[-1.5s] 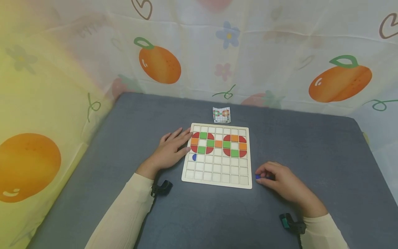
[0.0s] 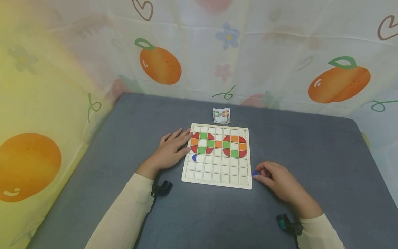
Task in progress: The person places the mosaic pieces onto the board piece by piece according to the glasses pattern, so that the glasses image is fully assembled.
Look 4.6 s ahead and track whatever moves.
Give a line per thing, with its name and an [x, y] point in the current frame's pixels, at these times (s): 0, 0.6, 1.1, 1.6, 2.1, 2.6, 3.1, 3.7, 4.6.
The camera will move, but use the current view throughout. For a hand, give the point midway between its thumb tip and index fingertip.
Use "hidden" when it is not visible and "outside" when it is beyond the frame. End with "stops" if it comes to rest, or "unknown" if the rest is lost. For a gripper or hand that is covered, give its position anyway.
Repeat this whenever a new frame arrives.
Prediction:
blue half-circle mosaic piece: [256, 173] [250, 167] [218, 169] [192, 166] stops
right hand: [251, 174] [246, 169] [214, 170] [189, 166] [188, 165] [188, 165] [189, 165] [189, 164] [238, 151]

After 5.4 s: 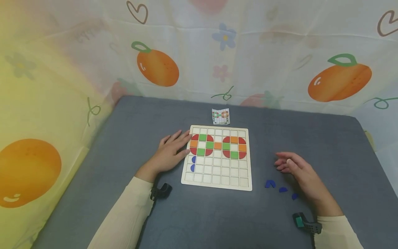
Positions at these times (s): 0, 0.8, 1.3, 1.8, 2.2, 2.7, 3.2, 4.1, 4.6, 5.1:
blue half-circle mosaic piece: [273, 184] [271, 180] [270, 178] [269, 174] [262, 170] [240, 170] [213, 176] [198, 175] stops
right hand: [275, 158] [266, 180] [264, 178] [264, 174] [256, 171] [233, 171] [207, 178] [195, 177] stops

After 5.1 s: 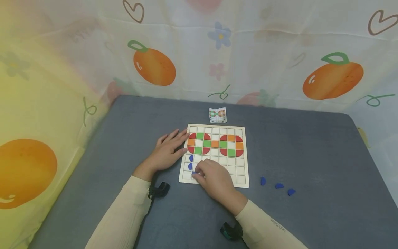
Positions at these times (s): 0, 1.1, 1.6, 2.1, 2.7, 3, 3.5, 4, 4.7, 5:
right hand: [191, 174] [212, 171] [248, 167] [250, 171] [250, 172] [250, 172] [252, 176] [261, 182] [255, 181] [253, 180]

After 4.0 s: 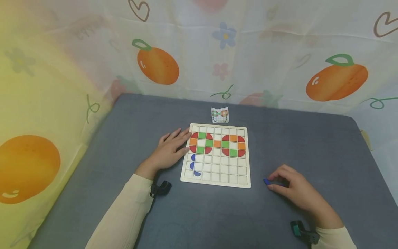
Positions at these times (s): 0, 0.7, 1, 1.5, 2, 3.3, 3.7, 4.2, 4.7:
blue half-circle mosaic piece: [267, 182] [261, 181] [261, 179] [258, 176] [246, 166] [243, 163] [243, 164] [240, 163] [240, 161]
right hand: [263, 183] [256, 182] [255, 180] [253, 175] [242, 168] [239, 164] stops

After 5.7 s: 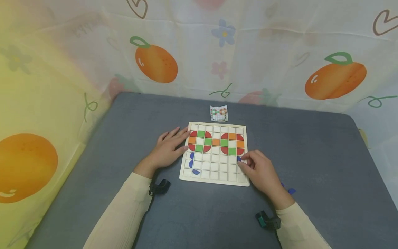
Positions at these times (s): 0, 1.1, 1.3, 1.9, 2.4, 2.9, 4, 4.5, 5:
blue half-circle mosaic piece: [283, 185] [283, 185] [283, 185] [283, 185] [283, 185] [279, 183] [267, 172] [262, 168] [255, 163]

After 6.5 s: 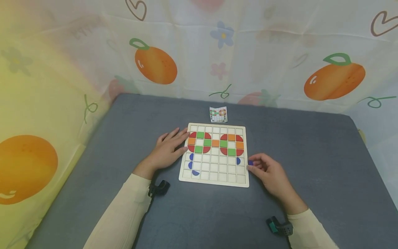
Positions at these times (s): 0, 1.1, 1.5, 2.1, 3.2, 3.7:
blue half-circle mosaic piece: [251, 163] [247, 167] [247, 166] [247, 166] [244, 168] [243, 168]
right hand: [245, 163] [241, 167] [241, 167] [241, 166] [237, 169] [237, 169]

